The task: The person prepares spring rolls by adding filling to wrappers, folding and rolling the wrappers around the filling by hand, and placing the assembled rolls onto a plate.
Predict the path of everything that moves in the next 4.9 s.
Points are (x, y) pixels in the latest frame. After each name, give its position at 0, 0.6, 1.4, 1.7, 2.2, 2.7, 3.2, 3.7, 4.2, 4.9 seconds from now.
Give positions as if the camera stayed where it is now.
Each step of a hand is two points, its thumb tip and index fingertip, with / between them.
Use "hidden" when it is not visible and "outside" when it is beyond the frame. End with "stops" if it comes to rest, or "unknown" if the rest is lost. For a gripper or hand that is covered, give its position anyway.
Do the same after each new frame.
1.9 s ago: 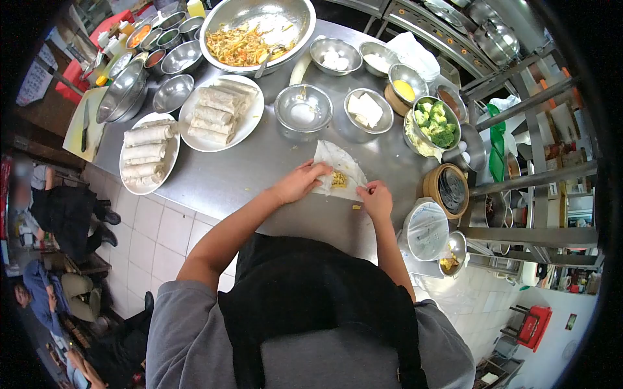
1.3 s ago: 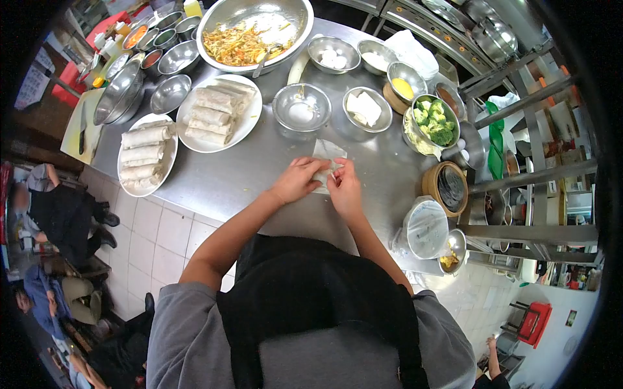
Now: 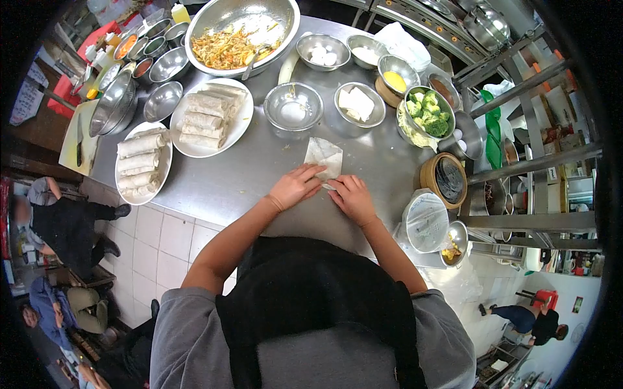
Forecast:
left hand: (319, 188)/(318, 181) (315, 192)/(320, 172) (316, 175)/(320, 167) (315, 166)/(316, 162) (312, 172)/(319, 166) (317, 183)/(328, 170) (317, 183)/(328, 170) (320, 176)/(327, 166) (321, 173)/(326, 159) (320, 166)/(322, 154)
right hand: (332, 195)/(331, 183) (335, 191)/(337, 186) (338, 177)/(339, 172) (337, 174)/(338, 170) (335, 169)/(337, 166) (330, 153)/(333, 149) (317, 154)/(323, 148) (334, 164)/(334, 156) (331, 172)/(332, 160) (335, 162)/(336, 154)

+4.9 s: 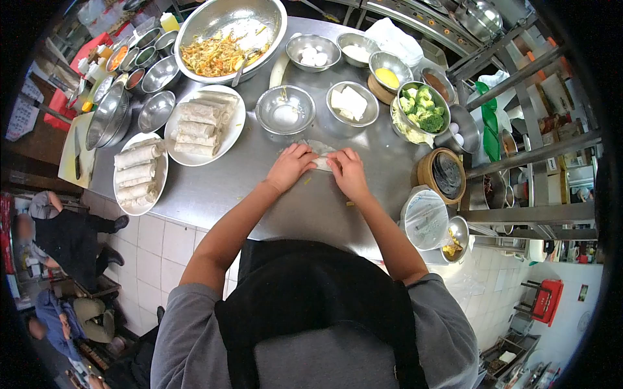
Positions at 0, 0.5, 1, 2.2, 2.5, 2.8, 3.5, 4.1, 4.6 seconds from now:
left hand: (315, 168)/(316, 157) (313, 169)/(317, 153) (312, 177)/(316, 161) (307, 182)/(315, 163) stops
right hand: (330, 164)/(331, 155) (322, 171)/(322, 153) (322, 176)/(319, 161) (318, 157)/(304, 157) (310, 124)/(296, 128) (301, 118)/(290, 123) (348, 158)/(326, 155) (294, 120)/(288, 121) (311, 161)/(307, 157)

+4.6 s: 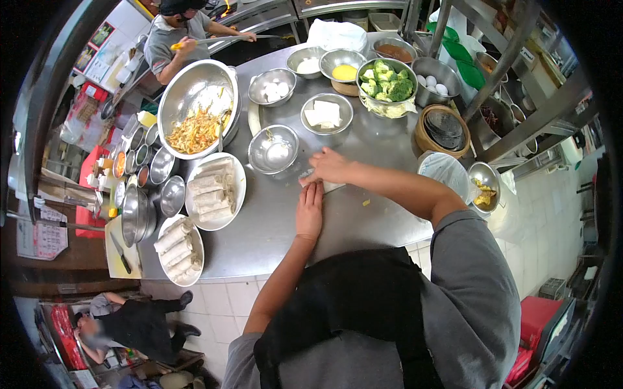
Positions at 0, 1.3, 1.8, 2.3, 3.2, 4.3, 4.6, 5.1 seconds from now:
white spring roll wrapper with filling: (324, 183) (323, 185) (321, 182) (322, 178) (322, 175) (322, 169) (324, 170) (333, 186)
left hand: (317, 202)/(319, 183) (322, 194)/(320, 181) (319, 185)/(317, 174) (317, 181)/(318, 172) (316, 185)/(317, 167) (310, 177)/(310, 163) (312, 178)/(312, 165) (330, 203)/(326, 179)
right hand: (313, 182)/(309, 180) (333, 192)/(326, 178) (330, 187)/(325, 179) (329, 184)/(324, 174) (332, 179)/(323, 168) (334, 175)/(325, 160) (335, 176)/(326, 157) (347, 192)/(339, 176)

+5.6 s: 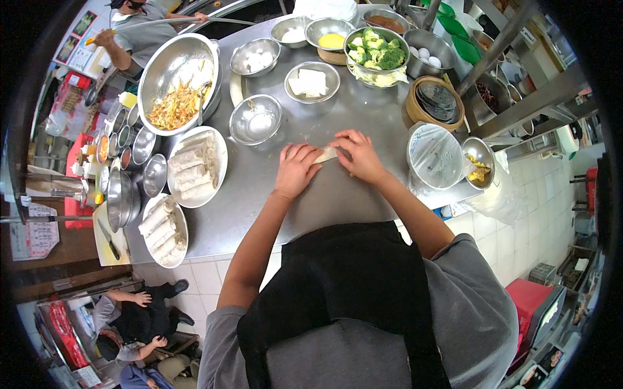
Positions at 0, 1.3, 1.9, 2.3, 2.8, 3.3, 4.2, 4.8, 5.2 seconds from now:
white spring roll wrapper with filling: (325, 155) (320, 155) (315, 158) (314, 158) (320, 153) (302, 156) (201, 190) (176, 171) (182, 172)
left hand: (320, 167)/(321, 152) (323, 166)/(318, 149) (311, 171)/(306, 152) (304, 174)/(299, 153) (317, 165)/(314, 148) (298, 151)/(309, 149) (210, 202)/(204, 188) (179, 181)/(174, 161) (182, 182)/(179, 165)
right hand: (340, 155)/(333, 146) (341, 158)/(321, 153) (342, 157)/(323, 145) (347, 152)/(338, 131) (331, 160)/(321, 147) (319, 137)/(309, 129) (320, 146)/(311, 134) (330, 145)/(323, 135) (330, 148)/(324, 137)

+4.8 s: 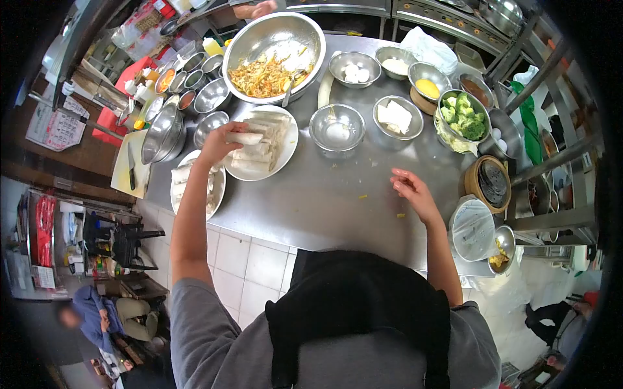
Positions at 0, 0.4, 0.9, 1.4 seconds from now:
white spring roll wrapper with filling: (243, 138) (248, 141) (247, 137) (254, 129)
left hand: (240, 149)/(245, 127) (242, 150)/(247, 133) (243, 144)/(234, 124) (286, 188)/(276, 170)
right hand: (397, 184)/(394, 171) (396, 186)/(393, 174) (393, 187)/(390, 175) (391, 197)/(387, 185)

